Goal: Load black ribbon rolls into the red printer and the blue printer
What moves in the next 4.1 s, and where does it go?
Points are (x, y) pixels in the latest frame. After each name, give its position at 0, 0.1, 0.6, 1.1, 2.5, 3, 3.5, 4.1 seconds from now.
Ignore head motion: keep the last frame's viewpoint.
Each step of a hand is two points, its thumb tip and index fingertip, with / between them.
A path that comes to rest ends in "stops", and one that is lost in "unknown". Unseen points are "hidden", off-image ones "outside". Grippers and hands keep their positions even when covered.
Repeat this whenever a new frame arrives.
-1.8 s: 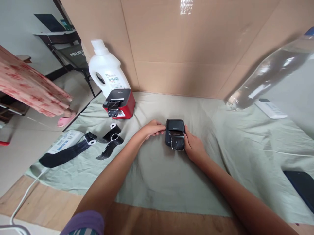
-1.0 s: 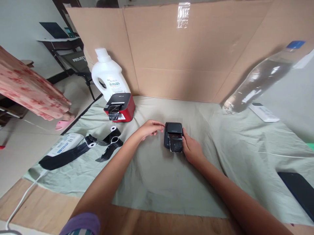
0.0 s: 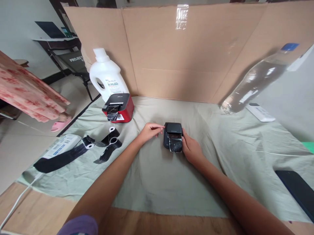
black ribbon roll with white core: (176, 144) (176, 144) (176, 144) (176, 144) (176, 127) (122, 150) (121, 153) (121, 153)
black ribbon roll with white core: (114, 132) (114, 132) (114, 132) (114, 132) (114, 132) (114, 132) (112, 136) (120, 122)
left hand: (163, 129)/(165, 128) (163, 128)/(165, 128) (164, 129)/(167, 125) (164, 128)/(167, 121) (172, 128)/(170, 124) (125, 152)/(121, 150) (113, 143)/(105, 143) (123, 120)/(121, 112)

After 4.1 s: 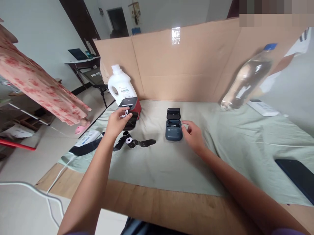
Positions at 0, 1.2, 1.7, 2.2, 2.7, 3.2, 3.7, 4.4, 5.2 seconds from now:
black ribbon roll with white core: (130, 119) (175, 128) (175, 128) (175, 128) (174, 130) (175, 134) (175, 136) (175, 135) hidden
left hand: (132, 115)/(130, 110) (176, 136)/(170, 130) (176, 137)/(172, 131) (175, 137)/(172, 131) (176, 142)/(177, 141) (176, 143)/(178, 143) (176, 143)/(178, 143) (175, 141)/(176, 140) (174, 127)/(174, 122)
right hand: (182, 126)/(180, 123) (175, 122)/(172, 118) (174, 124)/(173, 121) (175, 123)/(173, 123) (178, 110)/(176, 105) (176, 122)/(174, 121) (175, 123)/(172, 119) (175, 125)/(174, 119) (187, 122)/(181, 125)

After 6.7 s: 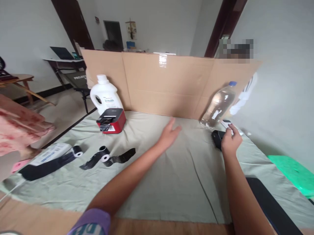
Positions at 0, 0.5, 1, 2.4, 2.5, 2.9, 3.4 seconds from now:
red printer with black lid: (112, 121) (112, 120) (120, 121) (162, 145) stops
left hand: (182, 127)/(179, 119) (100, 116)/(102, 119) (108, 119)/(111, 120) (150, 158)/(148, 145) (147, 148)/(147, 138) (152, 144)/(151, 132) (149, 143)/(151, 137)
right hand: (229, 129)/(227, 124) (122, 128)/(126, 119) (117, 129)/(130, 112) (174, 169)/(178, 156) (181, 158)/(183, 149) (174, 138)/(174, 130) (170, 136)/(167, 135)

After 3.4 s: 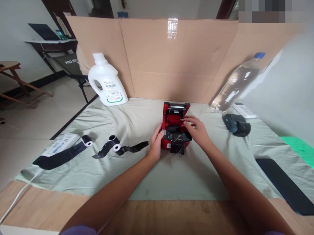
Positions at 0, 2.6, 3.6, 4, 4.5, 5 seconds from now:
black ribbon roll with white core: (118, 149) (132, 125) (179, 133) (175, 131) hidden hidden
left hand: (162, 130)/(162, 123) (161, 128)/(164, 126) (174, 135)/(178, 134) (173, 139)/(177, 137) (175, 143)/(176, 150) (176, 138)/(175, 139)
right hand: (184, 122)/(180, 120) (138, 127)/(141, 121) (178, 124)/(176, 127) (189, 105)/(189, 103) (188, 126)/(188, 116) (188, 127)/(186, 115)

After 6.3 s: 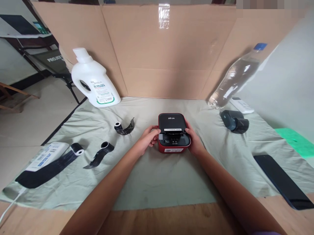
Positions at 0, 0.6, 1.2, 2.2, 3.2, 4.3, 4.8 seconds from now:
red printer with black lid: (173, 133) (173, 133) (173, 133) (173, 133) (98, 108) (104, 112) (104, 112)
black ribbon roll with white core: (119, 128) (119, 128) (119, 128) (125, 138) (121, 140) stops
left hand: (161, 131)/(160, 129) (162, 132)/(161, 129) (153, 126)/(155, 127) (132, 142)/(135, 131) (85, 107)/(91, 104) (80, 143)/(83, 133) (96, 154)/(101, 140)
right hand: (185, 128)/(181, 117) (184, 130)/(181, 117) (186, 128)/(182, 119) (185, 147)/(184, 130) (101, 119)/(102, 101) (164, 136)/(164, 128) (166, 143)/(166, 134)

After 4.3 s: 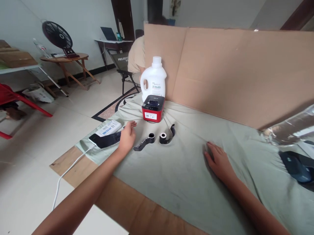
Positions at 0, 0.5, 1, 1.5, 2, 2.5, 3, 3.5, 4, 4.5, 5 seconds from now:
dark blue portable printer: (298, 166) (298, 166) (298, 166) (301, 170) (279, 163) (203, 155) (205, 158) (204, 157) (206, 163) stops
black ribbon roll with hollow core: (151, 138) (151, 138) (151, 138) (151, 138) (156, 148) (156, 148) (143, 139) stops
left hand: (133, 128)/(136, 122) (140, 143)/(146, 132) unknown
right hand: (205, 151)/(204, 143) (205, 160)/(204, 150) (207, 166)/(204, 156) (301, 164)/outside (268, 159)/(288, 151) (195, 156)/(207, 144) (215, 152)/(227, 142) (222, 149)/(214, 142) (225, 159)/(215, 149) (223, 161)/(216, 149) (224, 161)/(218, 150)

